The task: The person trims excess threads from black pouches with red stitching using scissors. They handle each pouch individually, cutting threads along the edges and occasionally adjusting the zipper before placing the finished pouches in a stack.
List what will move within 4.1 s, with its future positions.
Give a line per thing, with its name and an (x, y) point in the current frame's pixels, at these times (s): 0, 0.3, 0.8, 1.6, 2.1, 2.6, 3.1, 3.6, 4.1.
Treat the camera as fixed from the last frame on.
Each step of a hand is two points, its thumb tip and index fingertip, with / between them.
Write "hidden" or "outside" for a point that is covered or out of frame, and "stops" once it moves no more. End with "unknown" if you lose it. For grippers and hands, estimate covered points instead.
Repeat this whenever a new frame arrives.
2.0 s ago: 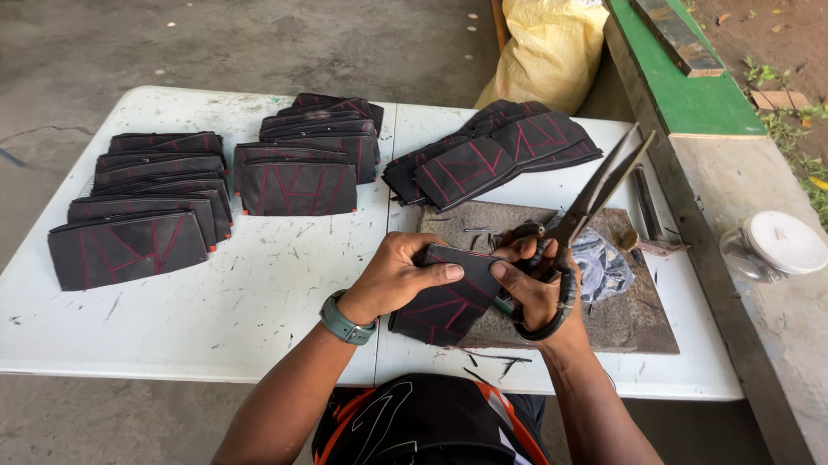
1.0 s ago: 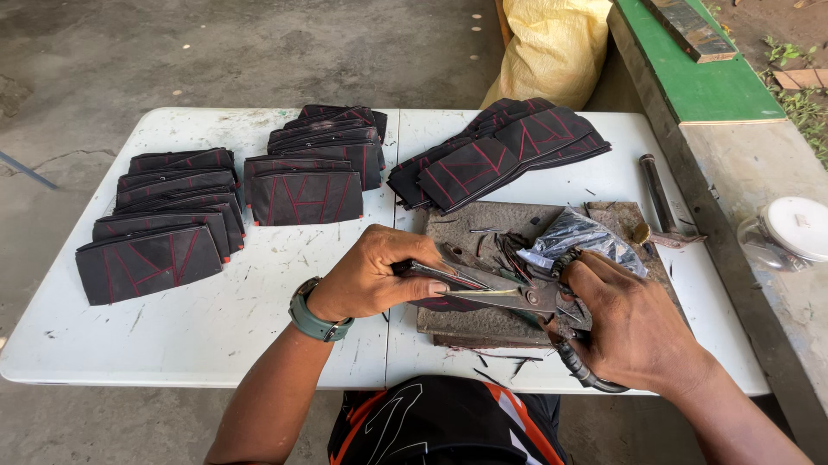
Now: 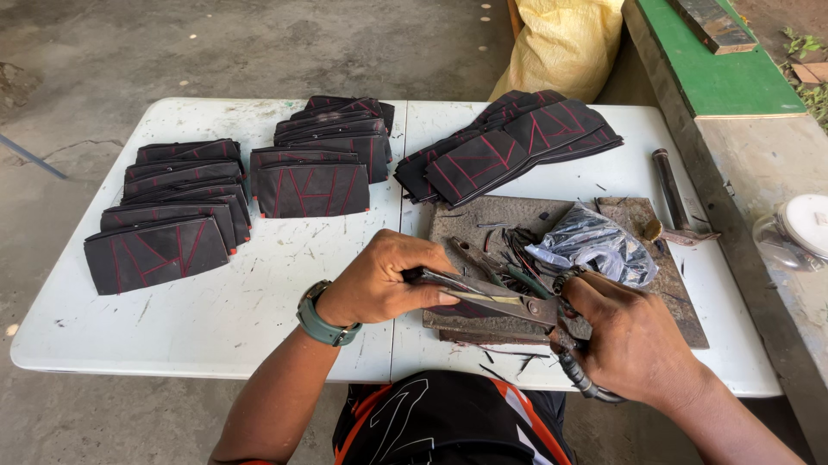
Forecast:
large metal scissors with black handles: (534, 309) (531, 308) (613, 282) (560, 252) (568, 248) (572, 258) (559, 262) (554, 245) (564, 242)
folded black pouch with red stitching: (455, 293) (454, 293) (430, 236) (425, 229) (428, 228) (415, 219) (410, 220) (476, 299) (457, 226)
left hand: (453, 302)/(453, 288) (452, 304)/(452, 285) (393, 190)/(397, 182) (366, 192)/(374, 179) (445, 254)/(443, 231) (440, 254)/(433, 225) (420, 232)/(423, 216) (460, 279)/(471, 259) (446, 254)/(435, 213)
right hand: (554, 328)/(569, 295) (571, 330)/(566, 297) (570, 313)/(580, 311) (494, 282)/(514, 277) (504, 275)/(520, 267) (512, 281)/(524, 272) (500, 292)/(514, 282) (507, 300)/(520, 282) (508, 280)/(525, 271)

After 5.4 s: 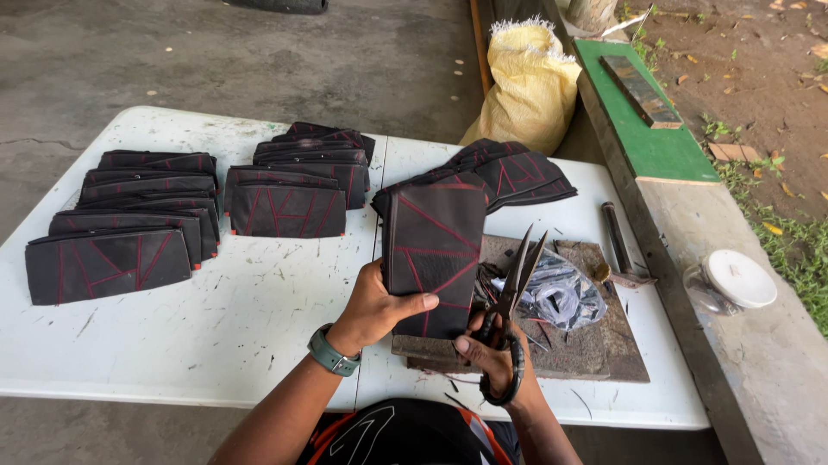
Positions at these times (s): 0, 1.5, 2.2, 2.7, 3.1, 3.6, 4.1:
large metal scissors with black handles: (507, 301) (471, 334) (471, 333) (474, 329) stops
folded black pouch with red stitching: (433, 258) (405, 223) (407, 222) (416, 242) (417, 241) (431, 260) (428, 259)
left hand: (435, 301)/(436, 275) (420, 263)/(413, 230) (419, 264)/(412, 231) (427, 284)/(425, 251) (428, 283)/(424, 249) (437, 296)/(435, 269) (433, 295)/(433, 263)
right hand: (460, 337)/(472, 328) (449, 363)/(459, 373) (454, 359)/(466, 381) (451, 362)/(457, 369) (452, 356)/(460, 375) (451, 345)/(450, 347) (452, 347)/(456, 364)

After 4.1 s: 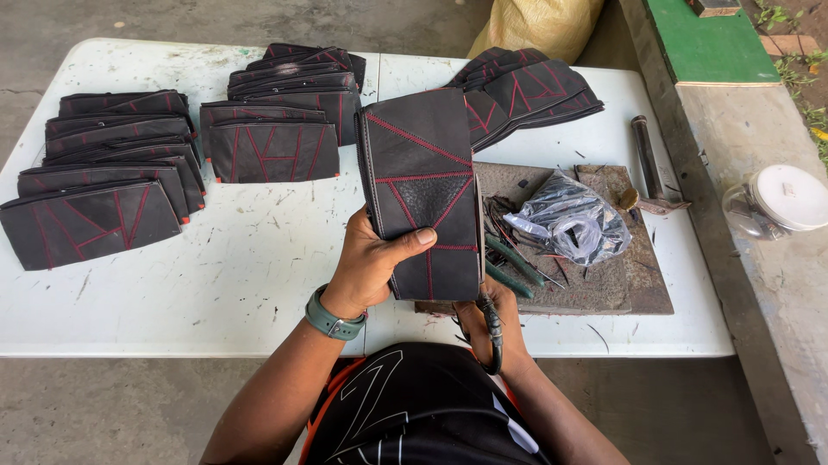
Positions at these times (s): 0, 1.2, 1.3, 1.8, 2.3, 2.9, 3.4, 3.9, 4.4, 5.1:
large metal scissors with black handles: (483, 269) (481, 263) (485, 253) (479, 271) (493, 241) (487, 244) (527, 237) (559, 229) (498, 269) (495, 276)
folded black pouch with red stitching: (422, 196) (424, 200) (423, 201) (414, 203) (438, 218) (433, 221) (435, 236) (447, 271) (459, 296) (452, 295)
left hand: (429, 237)/(427, 201) (432, 240)/(432, 213) (431, 243)/(432, 216) (420, 235)/(418, 208) (439, 252)/(440, 225) (437, 255)/(437, 227) (436, 272)/(441, 248) (444, 243)/(441, 207) (445, 253)/(451, 234) (443, 256)/(442, 239)
right hand: (454, 289)/(460, 306) (452, 284)/(449, 294) (458, 280)/(454, 285) (450, 303)/(456, 311) (465, 267)/(460, 235) (472, 267)/(456, 276) (490, 253)/(491, 264) (484, 259)/(505, 258) (505, 295)/(521, 266) (500, 294)/(520, 292)

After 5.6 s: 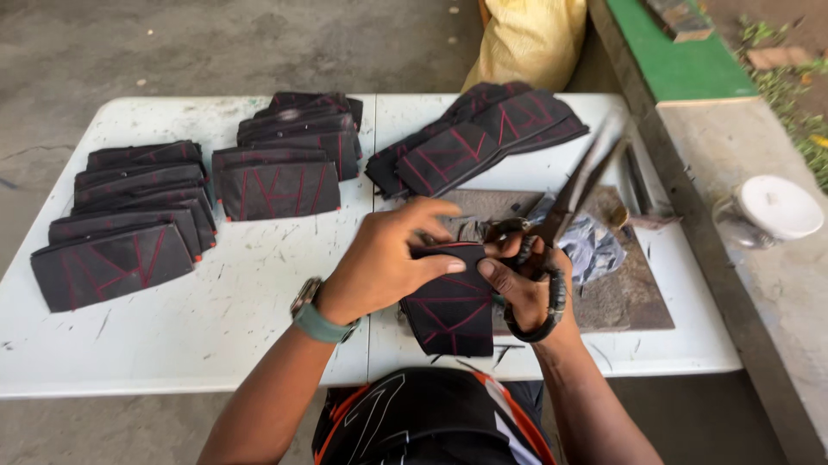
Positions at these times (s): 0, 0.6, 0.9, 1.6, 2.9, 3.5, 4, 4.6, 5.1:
large metal scissors with black handles: (554, 226) (555, 272) (534, 286) (530, 291) (525, 285) (577, 228) (571, 247) (570, 271) (569, 271)
folded black pouch with red stitching: (448, 300) (436, 275) (441, 273) (439, 275) (448, 292) (500, 240) (421, 218) (412, 232) (334, 223)
left hand: (454, 267)/(448, 217) (429, 275)/(431, 261) (434, 274)/(433, 261) (434, 275)/(433, 258) (456, 293)/(453, 274) (448, 259)/(476, 236) (426, 245)/(417, 214) (419, 253)/(412, 233) (330, 238)/(324, 218)
right hand: (484, 264)/(505, 254) (558, 289)/(586, 272) (548, 308)/(572, 273) (554, 313)/(570, 294) (544, 299)/(561, 285) (524, 276)/(522, 260) (563, 262)/(527, 271) (559, 284)/(535, 292) (551, 288)/(537, 297)

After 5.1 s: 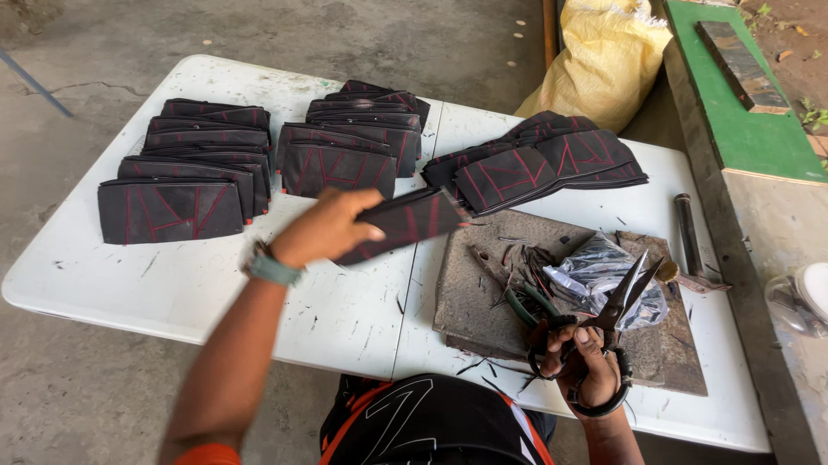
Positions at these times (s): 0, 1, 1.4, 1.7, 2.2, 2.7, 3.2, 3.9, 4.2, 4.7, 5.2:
large metal scissors with black handles: (605, 320) (557, 358) (547, 358) (548, 362) (696, 384) (630, 360) (614, 355) (560, 351) (559, 354) (589, 356) (604, 362)
folded black pouch with red stitching: (399, 223) (347, 181) stops
unfolded black pouch with red stitching and orange lining: (543, 167) (543, 167) (543, 167) (543, 167) (548, 175) (552, 171) (544, 190) (542, 237) (545, 236) (542, 237) (543, 226)
left hand: (379, 234)/(376, 214) (543, 320)/(556, 272) (543, 327)/(558, 315) (521, 287)/(525, 287) (477, 200)/(461, 181) (495, 203)/(470, 172) (484, 207)/(475, 198) (496, 247)/(497, 237) (500, 248)/(499, 237) (494, 255)/(477, 220) (478, 207)/(475, 217)
right hand: (584, 333)/(566, 338) (544, 396)/(531, 406) (538, 397)/(526, 410) (555, 421)/(523, 417) (661, 410)/(646, 411) (599, 379)/(598, 392) (595, 365)/(621, 380) (564, 371)/(588, 370) (560, 372)/(583, 372) (579, 367)/(596, 386) (580, 372)/(601, 395)

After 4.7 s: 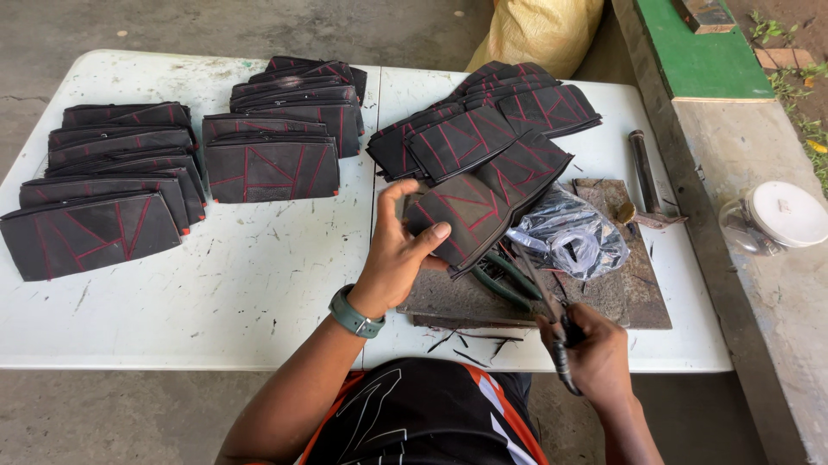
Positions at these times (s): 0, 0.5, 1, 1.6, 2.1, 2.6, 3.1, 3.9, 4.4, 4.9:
large metal scissors with black handles: (554, 310) (568, 313) (564, 312) (557, 307) (554, 318) (503, 331) (505, 332) (509, 334) (547, 321) (554, 323)
unfolded black pouch with red stitching and orange lining: (490, 199) (492, 187) (422, 154) (443, 194) (470, 219) (473, 214) (473, 216) (477, 219) (462, 243) (478, 250)
left hand: (439, 228)/(419, 192) (418, 178)/(419, 189) (312, 155)/(317, 166) (382, 264)/(385, 245) (389, 288)/(404, 266) (431, 300)/(429, 273) (435, 292)/(429, 268) (438, 293)/(433, 270) (337, 374)/(362, 317) (514, 218)/(491, 186)
right hand: (544, 322)/(563, 338) (547, 327)/(569, 345) (544, 328)/(573, 347) (541, 325)/(571, 343) (539, 334)/(559, 345) (507, 351)/(531, 343) (512, 350)/(534, 346) (514, 350)/(535, 348) (546, 333)/(565, 339) (545, 341)/(567, 333)

